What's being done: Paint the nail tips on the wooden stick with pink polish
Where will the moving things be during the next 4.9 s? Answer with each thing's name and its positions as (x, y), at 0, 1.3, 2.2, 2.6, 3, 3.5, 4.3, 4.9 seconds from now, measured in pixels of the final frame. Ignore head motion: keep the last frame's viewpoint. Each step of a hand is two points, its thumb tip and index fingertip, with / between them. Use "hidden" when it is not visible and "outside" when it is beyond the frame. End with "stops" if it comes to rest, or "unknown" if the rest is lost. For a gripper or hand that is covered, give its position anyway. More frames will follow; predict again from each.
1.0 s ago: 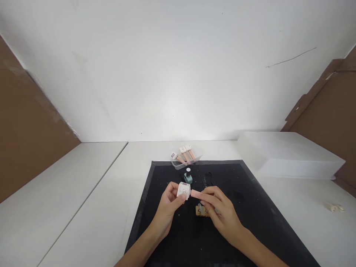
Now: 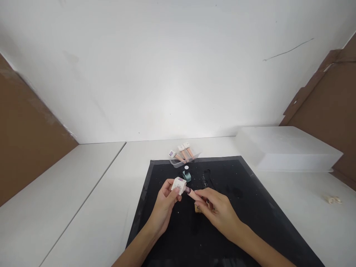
pink polish cap with brush: (196, 197) (199, 196) (200, 194) (206, 187) (221, 174) (217, 193) (214, 190) (212, 192)
wooden stick with nail tips: (199, 208) (199, 208) (199, 208) (199, 208) (199, 208) (230, 212) (220, 205) (221, 206)
left hand: (178, 185)/(180, 184) (171, 178)/(181, 182) (182, 190)/(181, 181) (180, 192)/(178, 177) (193, 211)/(194, 206) (206, 216)/(206, 210) stops
right hand: (199, 200)/(194, 196) (204, 199)/(196, 194) (205, 197)/(197, 192) (209, 189)/(202, 184) (223, 169)/(221, 176) (212, 185)/(218, 201) (211, 185)/(214, 200) (209, 185)/(215, 199)

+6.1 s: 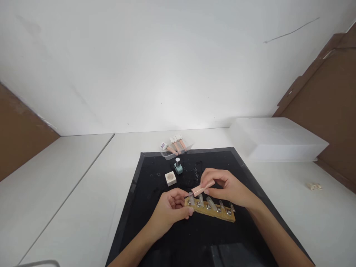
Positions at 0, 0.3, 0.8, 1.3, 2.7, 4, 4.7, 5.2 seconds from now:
pink polish cap with brush: (201, 188) (201, 188) (201, 189) (201, 190) (202, 191) (213, 185) (207, 199) (212, 203)
wooden stick with nail tips: (210, 209) (210, 209) (209, 209) (210, 208) (207, 205) (203, 200) (195, 196) (196, 193)
right hand: (205, 190)/(201, 191) (206, 189)/(202, 194) (206, 190)/(204, 192) (208, 192)/(210, 201) (206, 187)/(201, 190) (218, 172)/(212, 181) (215, 205)/(207, 205) (221, 204)/(211, 205)

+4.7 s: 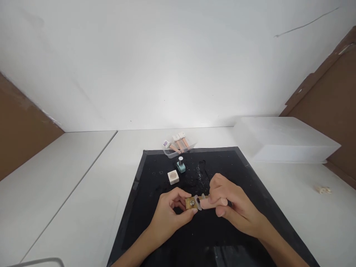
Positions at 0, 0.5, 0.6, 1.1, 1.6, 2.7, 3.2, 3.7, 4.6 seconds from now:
pink polish cap with brush: (211, 203) (217, 207) (220, 203) (215, 200) (212, 206) (201, 187) (202, 175) (196, 176) (196, 168)
wooden stick with nail tips: (200, 202) (203, 200) (203, 201) (201, 200) (200, 199) (207, 213) (204, 207) (203, 208) (215, 215)
left hand: (196, 211)/(192, 203) (195, 212)/(190, 204) (195, 212)/(190, 206) (196, 211)/(190, 206) (195, 211)/(188, 206) (196, 217)/(188, 207) (194, 211)/(185, 203) stops
right hand: (220, 210)/(211, 209) (226, 210)/(215, 209) (228, 205)/(217, 205) (225, 210)/(212, 208) (224, 220)/(211, 215) (193, 178)/(202, 186) (192, 168)/(202, 178) (187, 168)/(197, 178) (192, 160)/(196, 169)

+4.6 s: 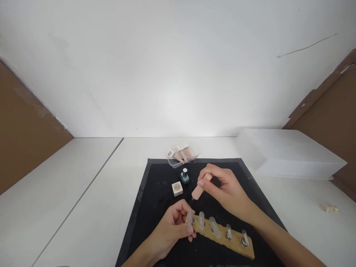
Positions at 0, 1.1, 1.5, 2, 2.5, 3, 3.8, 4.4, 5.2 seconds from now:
pink polish cap with brush: (201, 188) (199, 199) (201, 192) (198, 192) (197, 198) (195, 200) (201, 197) (199, 208) (204, 184)
wooden stick with nail tips: (218, 234) (215, 236) (215, 237) (214, 237) (214, 238) (215, 240) (215, 238) (214, 236) (213, 229)
left hand: (195, 230)/(190, 220) (188, 224)/(190, 217) (189, 225)/(188, 218) (187, 225)/(187, 218) (187, 224)/(187, 218) (189, 227)/(188, 219) (199, 234)/(189, 222) (201, 236)/(191, 223) (203, 236)/(193, 221)
right hand: (197, 180)/(201, 189) (196, 192)/(197, 196) (197, 183)/(198, 190) (196, 181)/(197, 188) (195, 186)/(196, 193) (193, 188)/(196, 195) (194, 186)/(201, 193) (190, 198)/(200, 203) (198, 175)/(208, 185)

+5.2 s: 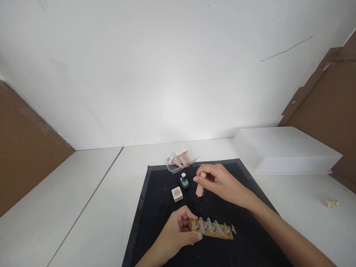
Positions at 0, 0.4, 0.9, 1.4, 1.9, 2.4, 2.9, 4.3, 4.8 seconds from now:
white square nail polish bottle: (177, 194) (177, 194) (177, 194) (179, 195) (174, 190) (169, 190) (168, 190) (165, 192) (167, 196)
pink polish cap with brush: (201, 185) (205, 183) (212, 181) (212, 185) (208, 185) (193, 195) (188, 201) stops
left hand: (204, 238)/(194, 224) (205, 237)/(201, 220) (183, 209)/(186, 209) (179, 199)/(179, 188) (172, 189)/(175, 184) (164, 189)/(171, 184) (163, 190)/(169, 183) (159, 194)/(163, 188) (160, 197)/(168, 191)
right hand: (195, 178)/(205, 187) (200, 173)/(210, 182) (206, 171)/(217, 181) (206, 174)/(218, 185) (206, 179)/(210, 188) (198, 195)/(200, 200) (193, 202)/(201, 210) (191, 207)/(194, 214) (191, 198)/(191, 204)

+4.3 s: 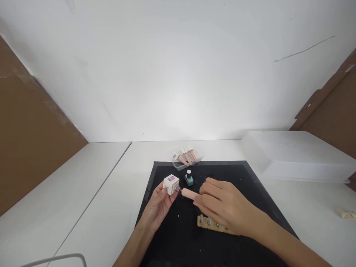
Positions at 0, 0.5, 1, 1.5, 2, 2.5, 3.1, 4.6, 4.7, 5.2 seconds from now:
white square nail polish bottle: (171, 185) (174, 188) (179, 188) (179, 189) (175, 189) stops
pink polish cap with brush: (192, 195) (194, 194) (203, 177) (208, 172) (204, 178) (224, 181) (230, 179) (232, 203) (235, 203) (230, 202)
left hand: (166, 186)/(170, 181) (168, 188)/(174, 183) (174, 184)/(180, 178) (180, 189)/(182, 184) (173, 189)/(177, 184) (185, 221)/(196, 205) (202, 230)/(206, 223) (208, 219)/(203, 218) (208, 218)/(202, 217) (210, 224)/(204, 221)
right hand: (198, 199)/(199, 206) (198, 190)/(198, 196) (205, 171)/(205, 177) (211, 167)/(211, 171) (208, 173)/(206, 176) (228, 174)/(225, 178) (236, 172)/(230, 175) (235, 200)/(230, 198) (238, 199)/(234, 201) (227, 193)/(230, 200)

